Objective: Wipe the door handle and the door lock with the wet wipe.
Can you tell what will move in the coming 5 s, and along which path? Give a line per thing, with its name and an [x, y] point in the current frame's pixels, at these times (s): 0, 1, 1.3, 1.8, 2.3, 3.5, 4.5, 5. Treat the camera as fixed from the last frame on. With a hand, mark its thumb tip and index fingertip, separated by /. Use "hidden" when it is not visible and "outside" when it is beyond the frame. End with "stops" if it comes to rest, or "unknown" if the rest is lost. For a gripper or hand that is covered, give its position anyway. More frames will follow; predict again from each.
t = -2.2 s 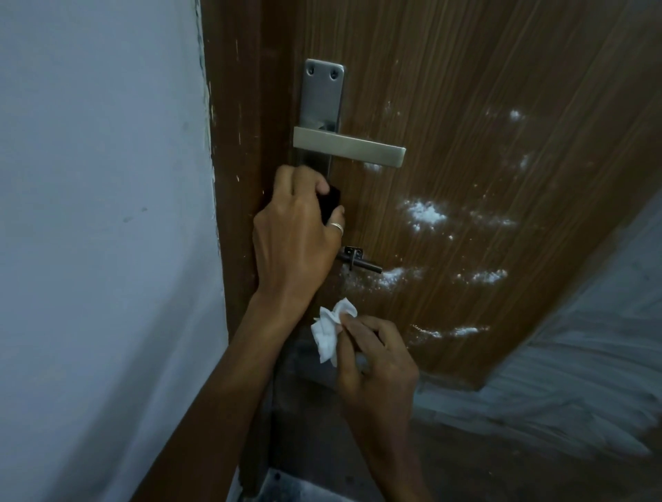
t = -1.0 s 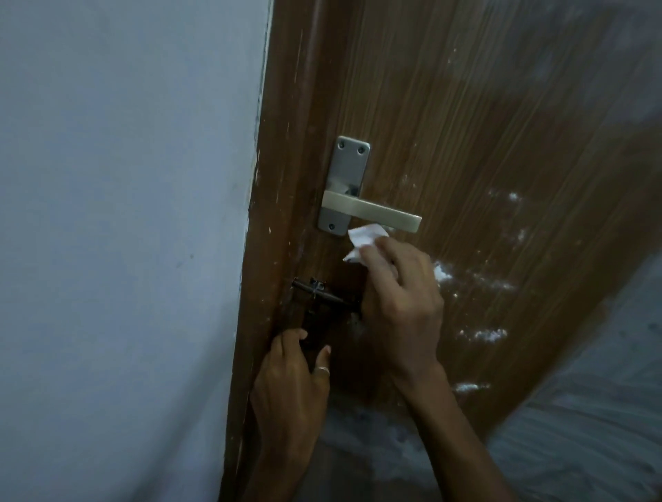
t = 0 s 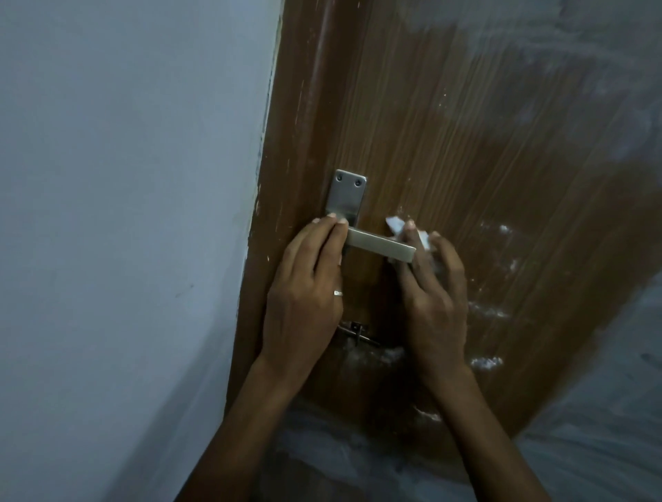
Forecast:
white wet wipe: [402, 230] [402, 213] [417, 208] [454, 192] [354, 144] [447, 242] [513, 274] [524, 279]
left hand: [335, 255]/[335, 221] [330, 256]/[339, 218] [328, 255]/[340, 219] [344, 241]/[350, 223] [345, 227]/[350, 227] [362, 228]/[364, 235] [470, 242]/[472, 207] [439, 238]/[462, 198]
right hand: [410, 273]/[413, 239] [369, 267]/[390, 214] [392, 273]/[411, 219] [427, 257]/[445, 201] [370, 189]/[333, 150] [455, 284]/[457, 250] [522, 310]/[525, 278] [539, 314]/[539, 282]

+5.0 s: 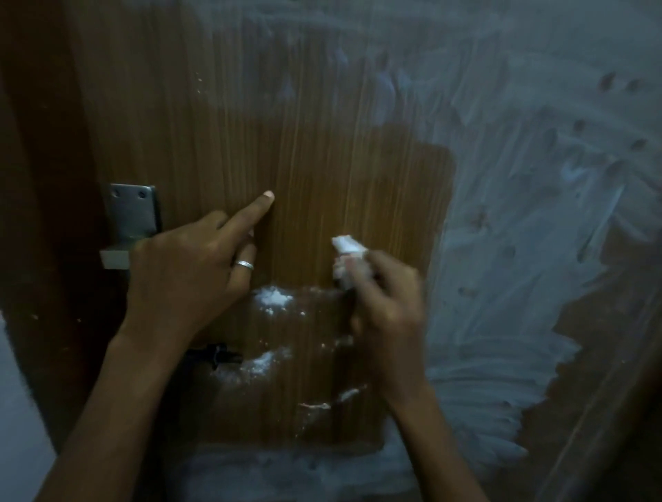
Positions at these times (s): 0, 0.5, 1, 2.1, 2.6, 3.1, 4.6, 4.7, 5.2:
white wet wipe: [348, 252] [347, 250] [356, 225] [236, 306] [258, 305] [271, 317] [360, 335] [371, 282] [309, 299]
left hand: [245, 235]/[259, 187] [215, 244]/[225, 190] [204, 261]/[223, 191] [178, 258]/[221, 196] [180, 260]/[221, 196] [175, 266]/[191, 201] [225, 314]/[233, 270] [226, 314]/[234, 269] [177, 336]/[210, 284]
right hand: [367, 281]/[359, 251] [365, 272]/[358, 247] [375, 253]/[368, 223] [245, 333]/[238, 307] [271, 337]/[262, 309] [282, 347]/[272, 315] [373, 355]/[364, 327] [381, 304]/[378, 275] [332, 326]/[320, 295]

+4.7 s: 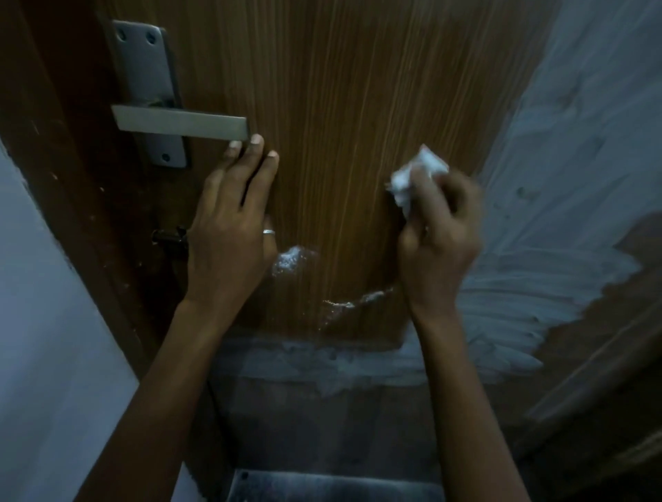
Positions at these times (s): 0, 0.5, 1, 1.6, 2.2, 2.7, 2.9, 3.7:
white wet wipe: [416, 176] [344, 194] [316, 235] [281, 259] [241, 265] [274, 265] [234, 261] [249, 262]
dark metal sliding bolt with hasp: [175, 239] [175, 239] [175, 239] [175, 239] [175, 239] [175, 239] [175, 239] [133, 245]
left hand: [254, 200]/[262, 149] [205, 218]/[237, 166] [184, 228]/[217, 176] [186, 252]/[207, 205] [155, 274]/[166, 234] [169, 274]/[168, 245] [184, 273]/[167, 253] [185, 290]/[172, 272]
right hand: [425, 202]/[425, 169] [367, 224]/[356, 188] [330, 261]/[322, 228] [289, 289]/[278, 257] [254, 293]/[243, 258] [286, 294]/[277, 259] [215, 295]/[220, 264] [208, 294]/[219, 263]

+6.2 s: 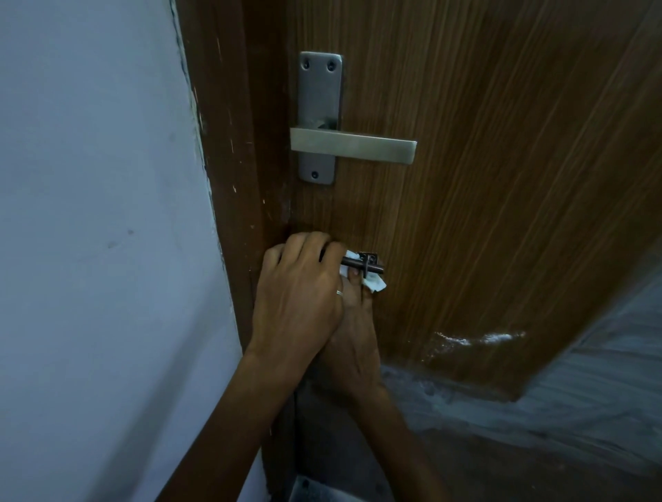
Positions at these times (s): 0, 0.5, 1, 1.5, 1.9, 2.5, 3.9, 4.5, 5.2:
white wet wipe: [367, 275] [372, 279] [376, 282] [366, 273] [404, 296] [408, 256] [448, 354] [494, 328] [425, 337]
dark metal sliding bolt with hasp: [350, 263] [354, 264] [359, 266] [344, 260] [326, 259] stops

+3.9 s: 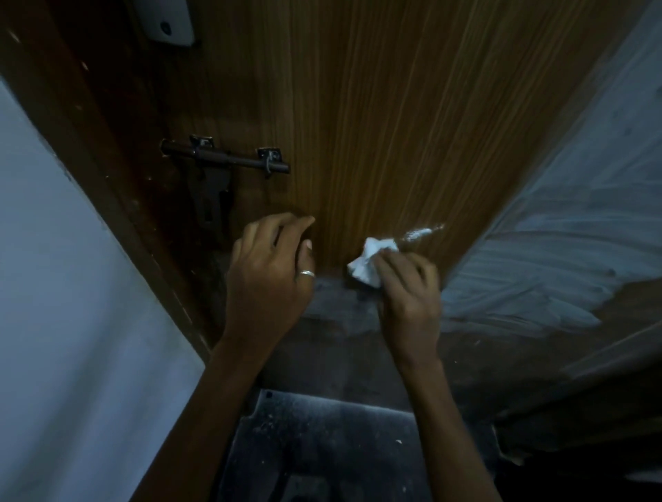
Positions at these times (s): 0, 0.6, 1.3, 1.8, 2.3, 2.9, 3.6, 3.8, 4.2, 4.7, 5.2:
white wet wipe: [372, 259] [414, 225] [348, 244] [336, 216] [337, 145] [281, 249] [239, 235] [204, 214] [332, 224] [340, 92] [253, 53]
left hand: [302, 242]/[304, 220] [326, 233]/[323, 217] [324, 227]/[326, 216] [312, 227]/[317, 219] [212, 226]/[218, 209] [165, 233]/[167, 220] [160, 224]/[174, 219] [163, 224]/[173, 221] [178, 221]/[182, 213] [215, 191]/[209, 176] [170, 178]/[167, 159]
right hand: [385, 270]/[381, 253] [440, 239]/[433, 227] [360, 257]/[359, 242] [343, 237]/[338, 220] [364, 175]/[353, 147] [290, 266]/[292, 248] [247, 247]/[249, 234] [209, 246]/[213, 240] [349, 248]/[342, 226] [355, 128]/[352, 95] [284, 91]/[270, 54]

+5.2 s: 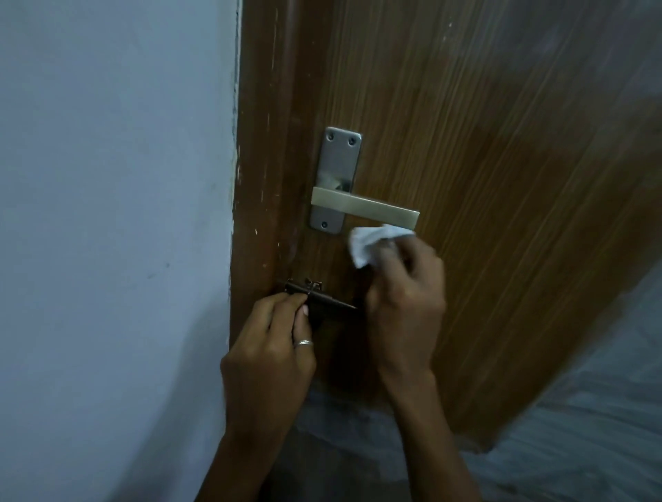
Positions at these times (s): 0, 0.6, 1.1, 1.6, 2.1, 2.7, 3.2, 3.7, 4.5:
white wet wipe: [374, 243] [336, 99] [373, 127] [421, 233] [301, 318] [305, 313] [303, 323] [311, 315] [323, 200]
left hand: [299, 313]/[299, 298] [298, 302]/[293, 286] [301, 297]/[299, 280] [278, 300]/[276, 287] [288, 351]/[286, 345] [293, 357]/[288, 341] [299, 354]/[293, 341] [285, 351]/[281, 326] [287, 352]/[283, 325]
right hand: [390, 268]/[385, 245] [355, 111]/[350, 101] [396, 120]/[383, 104] [428, 243]/[427, 228] [310, 353]/[310, 318] [313, 337]/[319, 307] [313, 343]/[315, 318] [324, 339]/[320, 327] [347, 220]/[346, 179]

